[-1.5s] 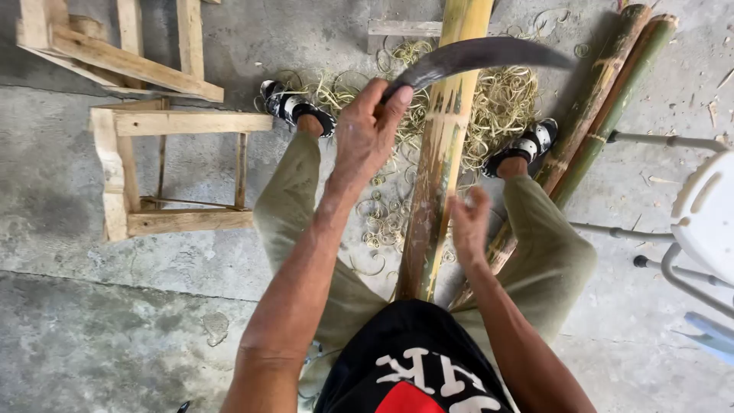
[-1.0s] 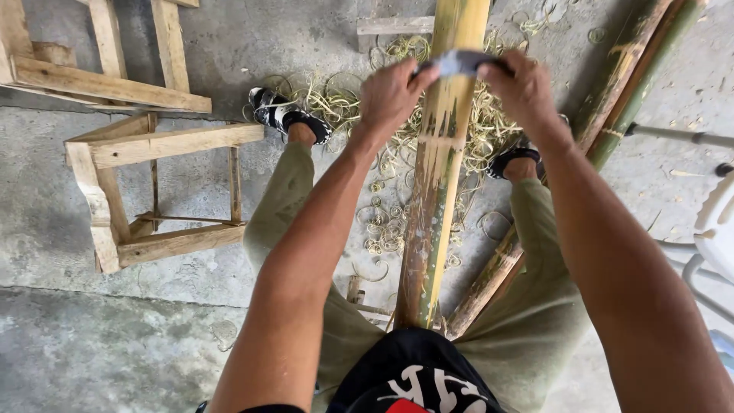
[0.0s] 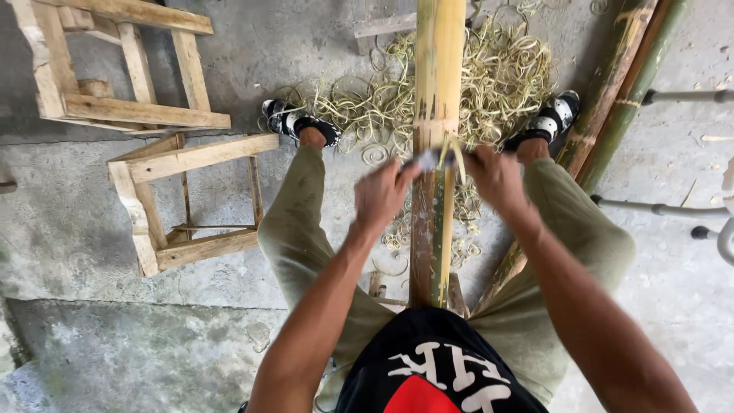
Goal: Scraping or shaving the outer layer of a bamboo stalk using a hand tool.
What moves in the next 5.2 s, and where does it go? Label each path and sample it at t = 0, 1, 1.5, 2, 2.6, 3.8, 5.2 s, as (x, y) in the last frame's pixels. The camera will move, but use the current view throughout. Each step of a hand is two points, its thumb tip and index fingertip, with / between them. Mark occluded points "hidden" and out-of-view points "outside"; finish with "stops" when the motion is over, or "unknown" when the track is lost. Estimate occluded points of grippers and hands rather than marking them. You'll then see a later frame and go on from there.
curved sickle knife: (427, 159) (435, 105) (422, 247) (446, 47) (428, 180) (446, 131) (430, 252)
left hand: (415, 167)/(400, 183) (425, 116)/(404, 128) (421, 252)/(397, 255) (434, 59)/(412, 75) (423, 189)/(398, 200) (438, 139)/(417, 146) (426, 257)/(405, 264)
right hand: (469, 154)/(475, 166) (460, 111)/(477, 114) (454, 250)/(463, 257) (473, 58)/(484, 58) (464, 188)/(463, 184) (469, 138)/(481, 142) (465, 264)/(469, 262)

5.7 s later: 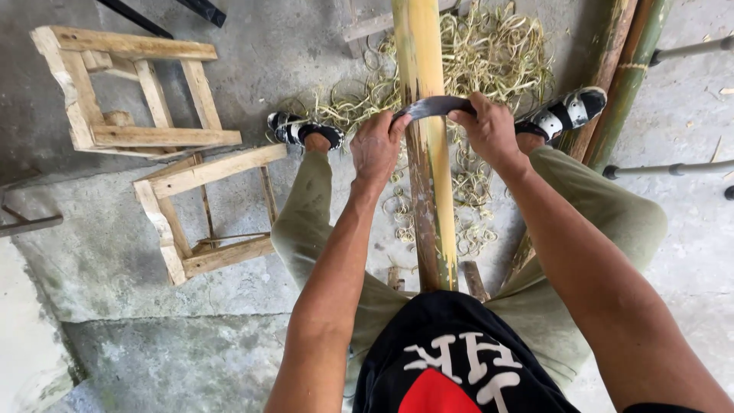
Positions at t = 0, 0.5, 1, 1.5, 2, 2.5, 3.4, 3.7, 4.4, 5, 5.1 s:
curved sickle knife: (422, 108) (422, 252) (418, 39) (428, 140) (421, 219) (421, 50) (422, 255) (417, 127) (422, 127) (412, 219) (416, 175)
left hand: (407, 120)/(392, 133) (411, 255)/(395, 262) (407, 51)/(393, 64) (417, 149)/(402, 156) (406, 223)/(395, 235) (409, 60)/(396, 70) (410, 256)/(396, 256) (404, 135)/(396, 151) (412, 138)/(398, 147) (400, 227)/(392, 235) (402, 180)/(398, 193)
right hand: (451, 114)/(469, 117) (458, 269)/(473, 269) (444, 45)/(469, 44) (458, 146)/(477, 149) (454, 229)/(460, 235) (454, 49)/(482, 52) (457, 267)/(475, 273) (455, 125)/(470, 137) (459, 132)/(481, 142) (451, 234)/(465, 238) (447, 176)/(460, 181)

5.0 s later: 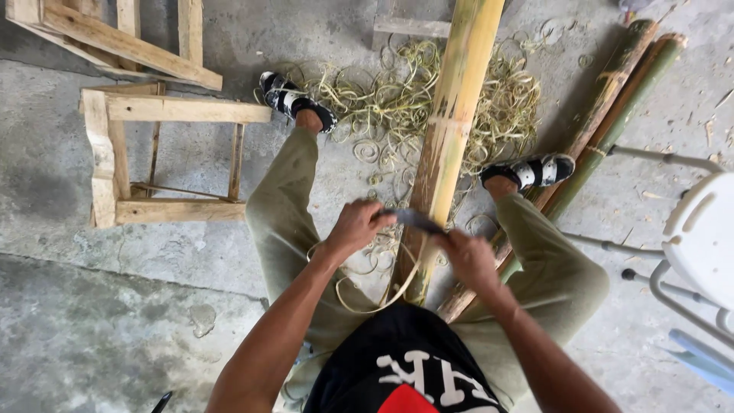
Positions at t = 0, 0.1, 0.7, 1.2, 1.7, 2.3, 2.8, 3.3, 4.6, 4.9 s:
curved sickle knife: (405, 216) (426, 174) (448, 107) (405, 246) (459, 80) (439, 139) (394, 254) (396, 153) (428, 137) (425, 126)
left hand: (394, 220)/(381, 226) (411, 175)/(399, 187) (437, 111)/(420, 120) (397, 249)/(376, 245) (442, 83)/(430, 93) (421, 142)/(410, 150) (385, 258)/(369, 253) (386, 186)/(383, 203) (421, 155)/(406, 174) (408, 163)/(405, 181)
right hand: (439, 239)/(447, 247) (459, 183)/(464, 192) (481, 119)/(498, 131) (432, 270)/(449, 278) (491, 93)/(509, 104) (468, 152)/(487, 161) (418, 286)/(435, 293) (426, 173)/(432, 162) (483, 116)/(480, 127) (423, 132)/(432, 121)

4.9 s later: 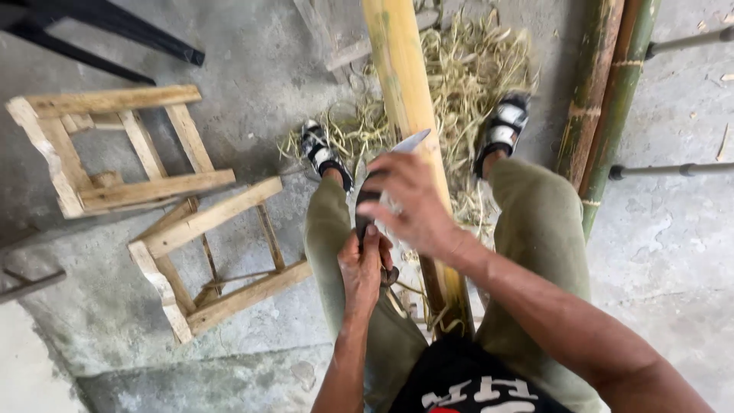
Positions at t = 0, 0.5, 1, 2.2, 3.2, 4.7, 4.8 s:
curved sickle knife: (370, 190) (386, 191) (386, 217) (377, 222) (386, 200) (389, 197) (390, 204)
left hand: (373, 227)/(381, 242) (389, 219)/(392, 237) (388, 244)/(390, 260) (381, 257)/(388, 274) (390, 231)/(393, 250) (393, 226)/(391, 245) (392, 241)/(389, 260)
right hand: (359, 212)/(369, 189) (356, 167)/(384, 180) (367, 188)/(386, 205) (355, 200)/(378, 214) (365, 175)/(389, 191) (369, 171)/(388, 187) (370, 180)/(389, 194)

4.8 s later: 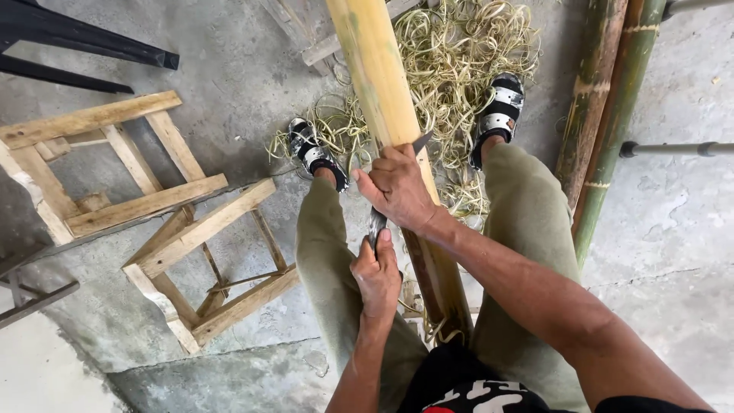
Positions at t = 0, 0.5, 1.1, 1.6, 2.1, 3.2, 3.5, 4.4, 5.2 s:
curved sickle knife: (381, 202) (379, 201) (374, 238) (380, 213) (382, 195) (372, 237) (376, 215) (379, 207) (372, 223)
left hand: (387, 240)/(387, 258) (384, 226)/(384, 243) (375, 269)/(384, 289) (383, 244)/(385, 261) (387, 228)/(384, 245) (377, 275)/(379, 291) (379, 253)/(381, 272) (382, 239)/(375, 261) (376, 252)/(377, 267)
right hand: (357, 181)/(379, 193) (354, 172)/(375, 186) (351, 210)/(373, 223) (356, 182)/(378, 197) (360, 166)/(380, 184) (349, 218)/(369, 229) (353, 184)/(373, 199) (365, 169)/(380, 190) (352, 191)/(373, 205)

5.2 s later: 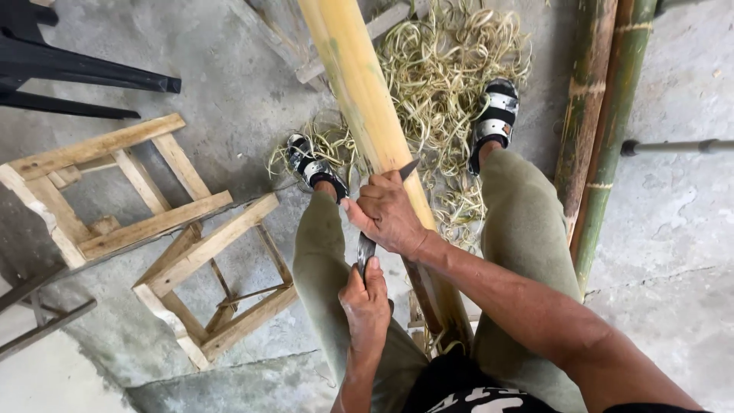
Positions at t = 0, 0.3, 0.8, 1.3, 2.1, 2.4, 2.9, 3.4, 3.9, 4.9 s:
curved sickle knife: (369, 229) (371, 235) (371, 192) (400, 171) (268, 193) (291, 184) (379, 171) (334, 33) (379, 141) (372, 100)
partly shaved yellow bamboo pole: (392, 166) (392, 166) (392, 166) (392, 166) (375, 154) (377, 162) (380, 143) stops
left hand: (374, 257)/(376, 272) (377, 272)/(382, 286) (362, 225)/(367, 248) (389, 198)/(377, 214) (287, 236)/(300, 244) (299, 217)/(311, 227) (365, 189)/(366, 196) (326, 52)/(317, 69) (368, 157)/(355, 170) (362, 121)/(352, 136)
right hand: (347, 199)/(368, 212) (347, 213)/(367, 222) (407, 120)/(409, 128) (433, 165)/(445, 158) (396, 240)/(436, 212) (397, 246)/(412, 207) (416, 155)/(424, 129) (362, 34)/(378, 18) (407, 141)/(427, 136) (398, 99)/(415, 90)

